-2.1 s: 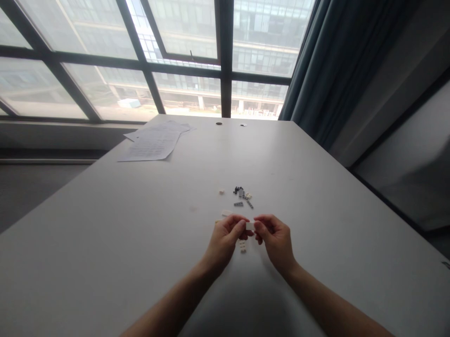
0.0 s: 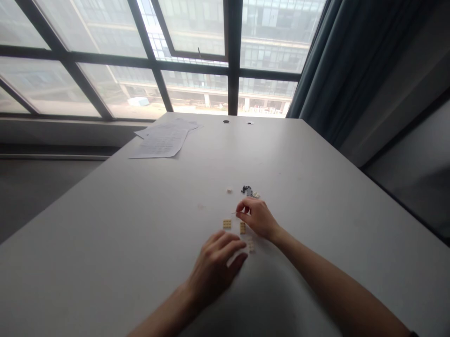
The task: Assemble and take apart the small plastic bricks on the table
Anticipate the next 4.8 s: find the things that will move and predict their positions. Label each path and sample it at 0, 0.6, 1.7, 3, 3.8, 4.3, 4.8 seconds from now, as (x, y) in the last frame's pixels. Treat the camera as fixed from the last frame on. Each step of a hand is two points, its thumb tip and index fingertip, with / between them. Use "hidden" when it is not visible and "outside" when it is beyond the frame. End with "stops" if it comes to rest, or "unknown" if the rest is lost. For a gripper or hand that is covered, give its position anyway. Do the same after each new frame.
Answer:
smooth white flat tile: (236, 213) (258, 223) (257, 231) (241, 211) (270, 248) (266, 257) (252, 265)
left hand: (243, 252)/(246, 248) (257, 223)/(253, 223) (260, 226)/(264, 230) (242, 211)/(244, 210) (239, 262)/(246, 247) (242, 268)/(246, 258) (247, 273)/(247, 260)
right hand: (240, 213)/(238, 215) (257, 232)/(261, 216) (258, 237)/(254, 222) (264, 221)/(261, 212) (269, 246)/(265, 242) (263, 267)/(262, 252) (252, 273)/(250, 259)

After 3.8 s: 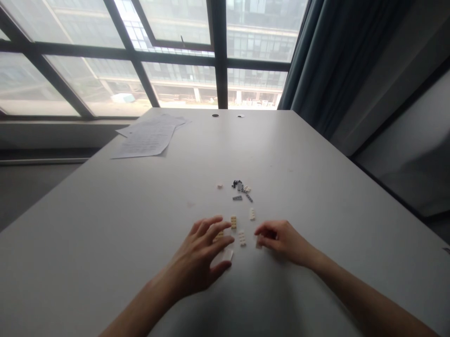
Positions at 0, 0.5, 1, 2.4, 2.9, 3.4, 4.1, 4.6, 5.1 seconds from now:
smooth white flat tile: (229, 256) (232, 259) (237, 259) stops
smooth white flat tile: (259, 242) (256, 250) (242, 259) stops
small white brick: (219, 186) (219, 186) (219, 186) (219, 186) (219, 186) (219, 186) (226, 199) (243, 227) (246, 215)
left hand: (228, 258)/(235, 242) (232, 263)/(236, 253) (238, 267)/(237, 255) (243, 263)/(242, 253) (241, 265)/(238, 241) (217, 194)/(216, 185) (226, 201)/(226, 201) (244, 231)/(240, 230) (220, 204)/(221, 204)
right hand: (258, 239)/(255, 236) (254, 260)/(252, 246) (243, 266)/(240, 253) (249, 264)/(244, 254) (252, 255)/(248, 244) (257, 241)/(253, 233) (258, 236)/(252, 227) (249, 233)/(242, 228) (248, 216)/(246, 216)

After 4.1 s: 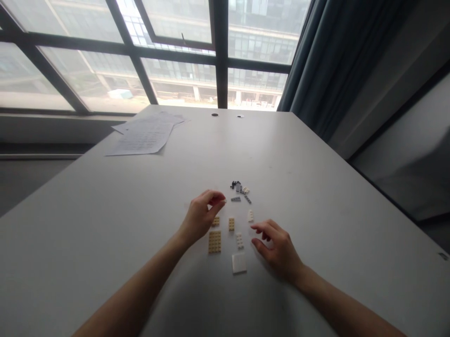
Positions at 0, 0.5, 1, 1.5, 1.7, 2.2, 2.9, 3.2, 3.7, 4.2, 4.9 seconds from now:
small white brick: (225, 200) (241, 230) (244, 217) (242, 219) stops
white studded wedge plate: (250, 216) (250, 216) hidden hidden hidden (253, 222) (250, 226) (251, 226) (251, 227) (256, 224) (258, 223)
left hand: (224, 202)/(224, 202) (243, 233)/(239, 233) (219, 205)/(220, 205) (211, 202)/(212, 201) (212, 203)/(212, 202) (239, 271)/(245, 265) (247, 294)/(252, 281) (247, 289)/(254, 282) (248, 289)/(255, 281) (241, 277)/(250, 265) (234, 198)/(235, 195)
right hand: (257, 239)/(251, 229) (248, 235)/(241, 231) (246, 218)/(245, 218) (243, 219)/(241, 219) (246, 219)/(243, 214) (255, 225)/(251, 220) (250, 232)/(246, 225) (251, 231)/(248, 225) (252, 231)/(248, 224) (260, 227)/(255, 222) (262, 225)/(255, 217)

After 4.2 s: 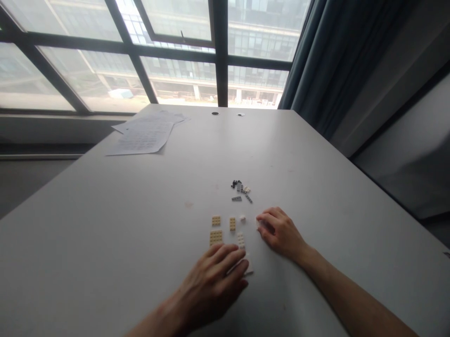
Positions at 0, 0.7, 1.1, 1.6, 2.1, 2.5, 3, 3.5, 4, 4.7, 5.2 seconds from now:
gray wedge plate: (236, 199) (238, 198) (238, 199) (243, 202) (262, 220) (268, 217) (267, 223) (265, 224) (264, 223) (263, 223) (254, 235)
white studded wedge plate: (257, 224) (260, 222) (259, 223) (256, 225) (258, 226) (258, 226) (263, 222) (262, 222) (261, 221) (259, 223) (249, 236)
left hand: (243, 278)/(252, 265) (235, 197)/(236, 194) (235, 198)/(237, 199) (242, 205)/(241, 205) (257, 224)/(255, 225) (251, 236)/(256, 236) (260, 238)/(263, 235) (260, 239)/(263, 235) (259, 238)/(262, 235) (211, 217)/(214, 214) (236, 259)/(242, 248)
right hand: (261, 227)/(256, 221) (264, 224)/(256, 216) (261, 227)/(255, 217) (263, 224)/(251, 221) (266, 220)/(263, 219) (274, 219)/(272, 218) (268, 225)/(267, 223) (266, 230)/(263, 222) (264, 229)/(262, 220) (262, 229)/(260, 219) (252, 243)/(250, 232)

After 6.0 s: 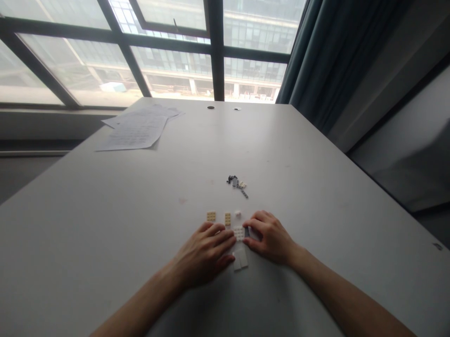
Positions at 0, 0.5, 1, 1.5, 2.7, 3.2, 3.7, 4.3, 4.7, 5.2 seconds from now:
narrow gray plate: (245, 194) (245, 194) (246, 198) (253, 212) (248, 222) (248, 223) (252, 223) (253, 231) stops
left hand: (234, 255)/(239, 242) (204, 227)/(209, 224) (204, 227)/(207, 226) (213, 233)/(215, 233) (246, 228)/(248, 226) (243, 230)/(248, 231) (251, 235)/(251, 234) (246, 250)/(248, 244) (250, 260)/(250, 245) (249, 256)/(250, 243)
right hand: (245, 240)/(243, 228) (258, 215)/(256, 204) (252, 202)/(245, 201) (254, 214)/(253, 212) (251, 223)/(251, 222) (255, 227)/(251, 226) (255, 223)/(255, 219) (260, 225)/(252, 222) (256, 237)/(250, 227) (255, 235)/(248, 225)

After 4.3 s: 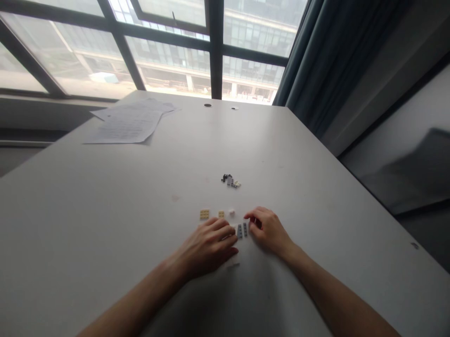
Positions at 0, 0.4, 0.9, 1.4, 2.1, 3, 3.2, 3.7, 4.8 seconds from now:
curved white plastic piece: (238, 183) (238, 183) (238, 183) (238, 183) (238, 183) (238, 184) (238, 184) (234, 210) hidden
left hand: (238, 248)/(240, 242) (241, 258)/(242, 243) (240, 254)/(242, 241) (240, 253)/(243, 242) (240, 252)/(243, 241) (176, 194)/(179, 192) (176, 195)/(180, 193) (213, 223)/(216, 212) (213, 260)/(219, 254)
right hand: (253, 224)/(245, 221) (249, 236)/(243, 225) (247, 234)/(241, 224) (244, 235)/(241, 223) (241, 234)/(241, 224) (241, 189)/(236, 178) (241, 187)/(237, 184) (237, 211)/(239, 208) (232, 272)/(227, 245)

